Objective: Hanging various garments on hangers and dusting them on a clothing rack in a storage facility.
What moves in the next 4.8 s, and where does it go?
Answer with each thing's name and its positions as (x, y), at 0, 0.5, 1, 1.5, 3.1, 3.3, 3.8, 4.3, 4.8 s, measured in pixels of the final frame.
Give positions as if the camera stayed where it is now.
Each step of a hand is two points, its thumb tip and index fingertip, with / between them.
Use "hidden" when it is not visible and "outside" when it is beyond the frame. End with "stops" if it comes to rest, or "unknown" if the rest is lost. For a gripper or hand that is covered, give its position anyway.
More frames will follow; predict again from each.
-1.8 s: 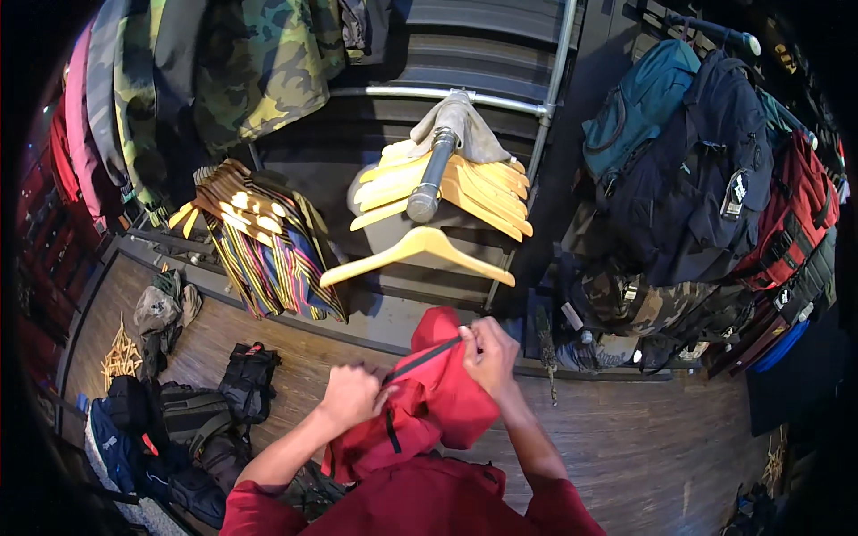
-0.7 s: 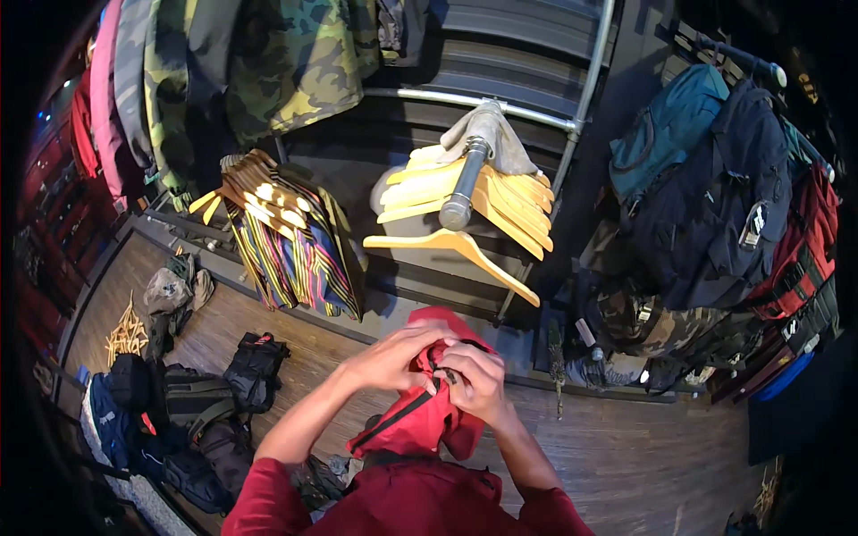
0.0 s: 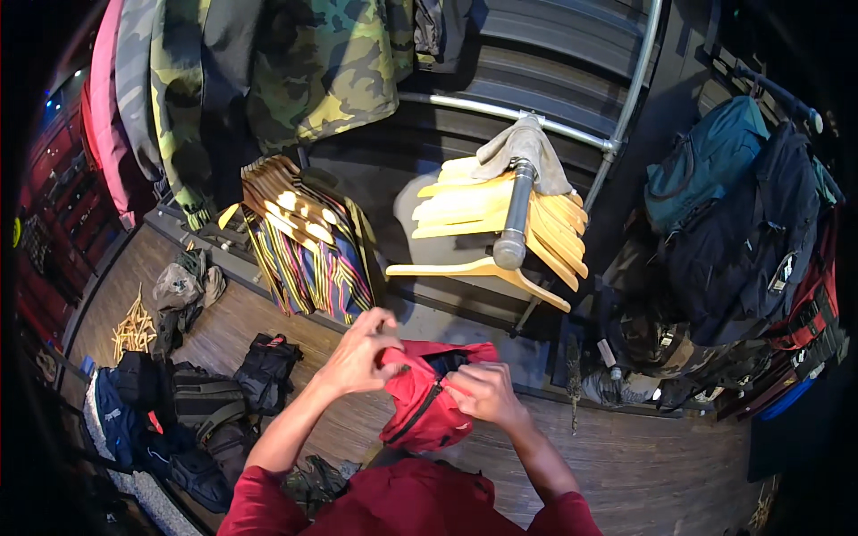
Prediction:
red hooded jacket: (432, 395) (419, 362) (400, 336) (398, 324) (451, 352) (458, 357) (460, 356) (521, 353) (517, 349)
wooden hanger: (496, 268) (496, 268) (490, 279) (498, 290) (509, 291) (515, 289) (502, 304) (521, 281) (522, 287)
left hand: (394, 362)/(400, 346) (413, 331)/(416, 332) (389, 277)/(398, 275) (391, 269)/(389, 262) (488, 318)/(488, 283) (493, 310)/(492, 280) (490, 320)/(489, 298) (508, 291)/(503, 282) (505, 300)/(507, 288)
right hand: (450, 389)/(454, 380) (406, 391)/(407, 378) (505, 296)/(510, 295) (514, 295)/(513, 290) (476, 340)/(465, 350) (472, 377)/(470, 387) (547, 367)/(545, 358) (627, 320)/(625, 311) (629, 313)/(626, 305)

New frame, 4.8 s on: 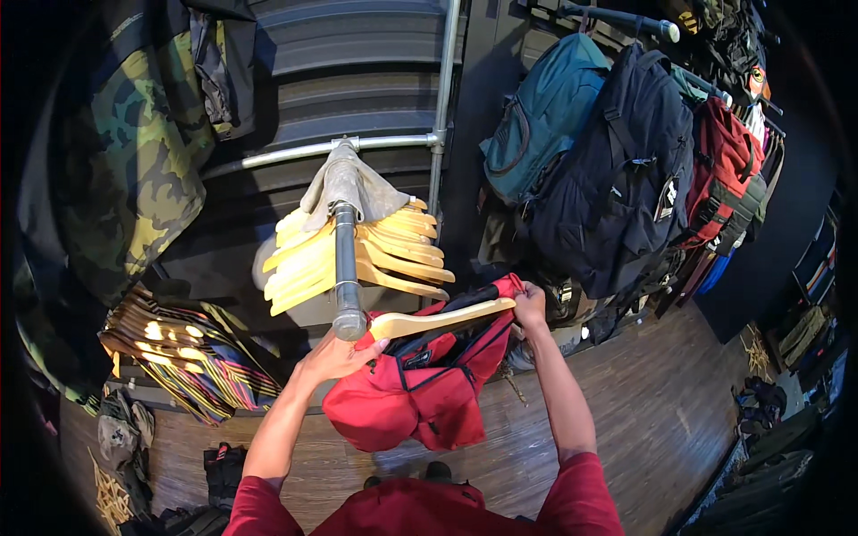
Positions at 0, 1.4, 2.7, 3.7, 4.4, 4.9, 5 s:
red hooded jacket: (418, 379) (388, 408) (365, 374) (375, 386) stops
wooden hanger: (391, 324) (387, 365) (345, 334) (356, 340) stops
left hand: (380, 347)/(378, 333) (377, 377)/(360, 373) (308, 326)/(300, 311) (366, 417)/(360, 416) (383, 414)/(376, 415) (378, 414)/(371, 417) (380, 419)/(372, 422)
right hand: (514, 290)/(508, 284) (412, 373)/(420, 343) (431, 306)/(420, 297) (385, 402)/(398, 405) (383, 403)/(383, 413) (372, 384)/(373, 397) (370, 395)/(376, 404)

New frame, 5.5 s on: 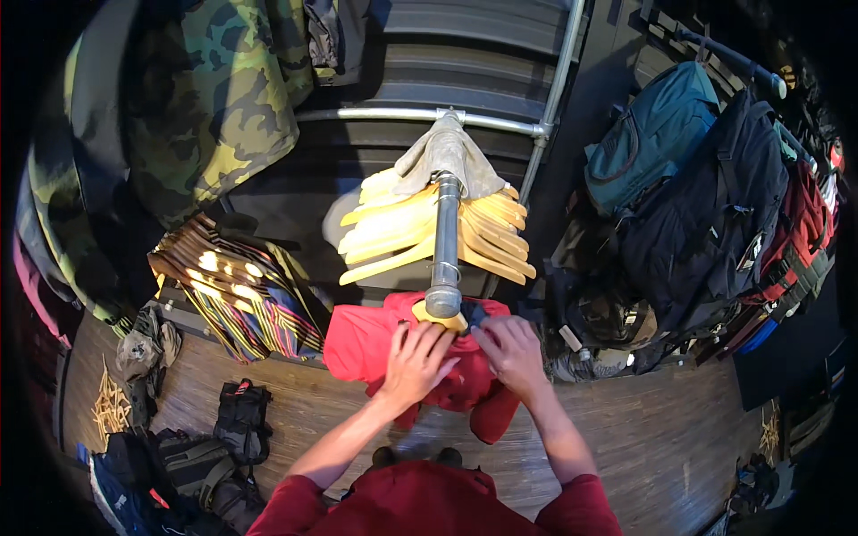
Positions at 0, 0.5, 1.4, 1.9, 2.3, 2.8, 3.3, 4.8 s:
red hooded jacket: (436, 362) (451, 361) (430, 357) (439, 351) (419, 354) (419, 354) (419, 354) (433, 382)
feather duster: (543, 363) (543, 363) (543, 363) (543, 363) (543, 363) (538, 361) (527, 377) (511, 351)
left hand: (451, 360)/(448, 338) (446, 366)/(442, 350) (372, 305)/(374, 283) (449, 369)/(449, 368) (537, 418)/(541, 401) (518, 423)/(520, 412) (526, 415)/(529, 405) (455, 369)/(457, 343)
right hand: (489, 350)/(478, 331) (479, 309)/(489, 308) (498, 330)/(488, 317) (522, 363)/(534, 350) (563, 419)/(572, 407) (538, 405)/(546, 394) (541, 419)/(544, 417) (541, 424)/(540, 423)

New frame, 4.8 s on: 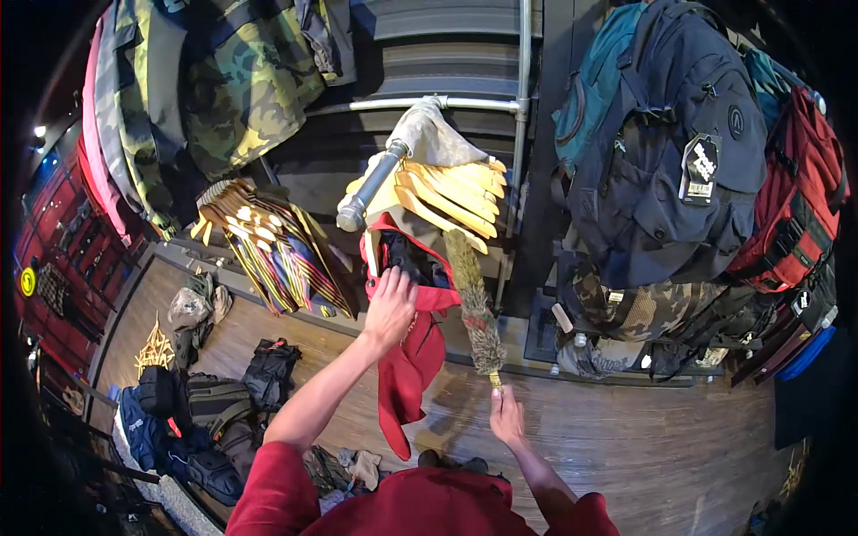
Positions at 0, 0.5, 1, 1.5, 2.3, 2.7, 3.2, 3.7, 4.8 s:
red hooded jacket: (409, 335) (416, 325) (394, 341) (383, 340) (406, 330) (385, 344) (391, 342) (405, 334) (409, 318)
feather duster: (476, 311) (495, 313) (431, 330) (417, 291) (417, 333) (408, 309) (444, 330) (475, 368) (511, 324)
left hand: (405, 310)/(409, 286) (397, 334)/(390, 326) (405, 367)/(427, 322) (367, 347)/(377, 341) (399, 352)/(409, 343) (392, 361)/(402, 351) (389, 363)/(400, 352) (397, 355)/(408, 344) (385, 282)/(365, 255)
right hand: (495, 392)/(498, 392) (514, 395)/(516, 393) (458, 397)/(462, 397) (420, 367)/(425, 366) (429, 391)/(434, 385) (432, 376)/(433, 375) (446, 381)/(448, 382) (465, 403)/(467, 406) (496, 389)/(493, 393)

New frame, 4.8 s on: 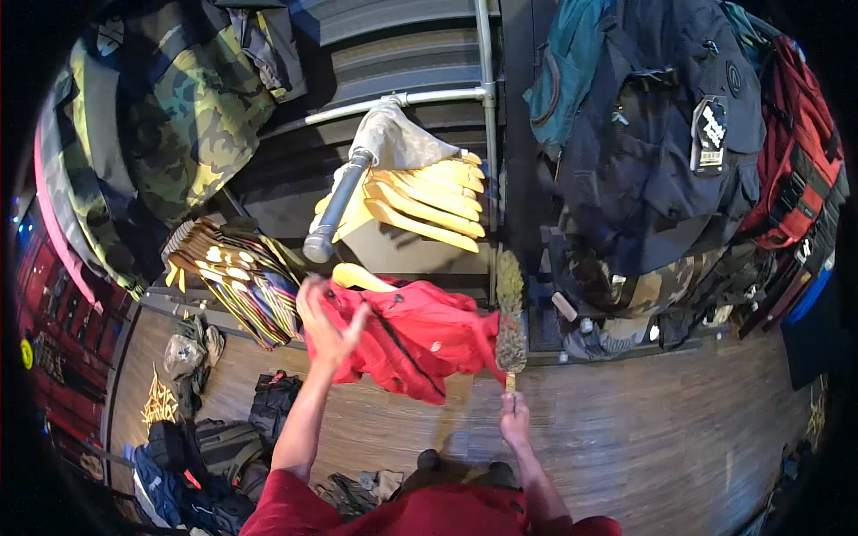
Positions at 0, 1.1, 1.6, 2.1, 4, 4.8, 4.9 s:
wooden hanger: (354, 276) (357, 268) (372, 267) (368, 270) (356, 271) stops
feather duster: (511, 322) (479, 383) (456, 410) (427, 375) (549, 332) (541, 310) (535, 308)
left hand: (369, 306)/(341, 280) (367, 301)/(354, 291) (368, 303)/(363, 295) (357, 305)/(350, 298) (476, 372)/(481, 361) (476, 403)/(476, 390) (477, 389)/(477, 374)
right hand: (507, 393)/(505, 396) (444, 413)/(449, 419) (428, 437)/(434, 436) (397, 421)/(401, 423) (550, 388)/(554, 391) (540, 364)/(556, 359) (535, 363)/(550, 354)

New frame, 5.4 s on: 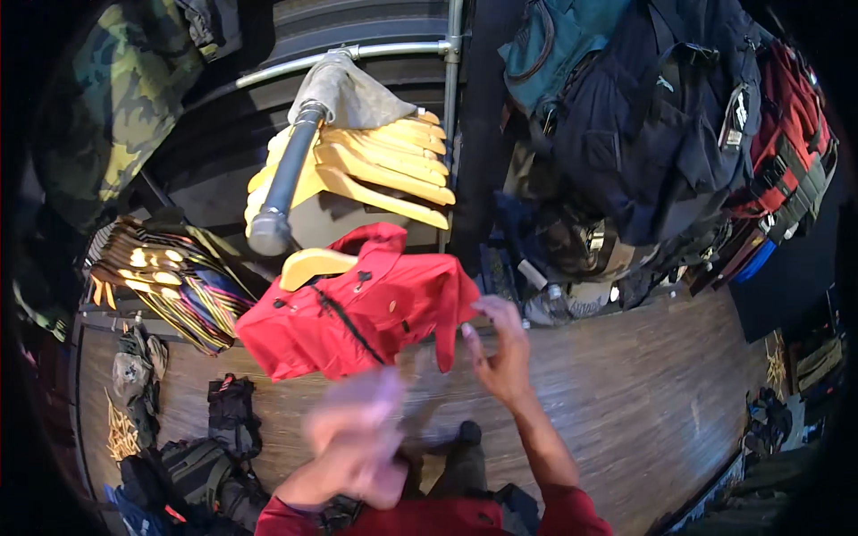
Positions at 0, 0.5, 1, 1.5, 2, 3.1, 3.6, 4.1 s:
red hooded jacket: (362, 311) (362, 311) (346, 334) (380, 344) (394, 367) (337, 417) (283, 454) (267, 459)
wooden hanger: (311, 264) (311, 264) (301, 264) (353, 283) (363, 297) (278, 374) (203, 437) (181, 413)
left hand: (405, 468)/(389, 440) (279, 381)/(275, 384) (275, 312)/(266, 284) (317, 299)/(272, 243) (376, 312)/(331, 296) (323, 361)/(280, 346) (255, 416)/(221, 389) (225, 398)/(195, 387)
right hand: (460, 329)/(466, 306) (435, 311)/(440, 295) (387, 274)/(382, 253) (413, 301)/(390, 263) (436, 302)/(412, 262) (222, 307)/(243, 292) (171, 410)/(153, 382) (143, 356)/(150, 337)

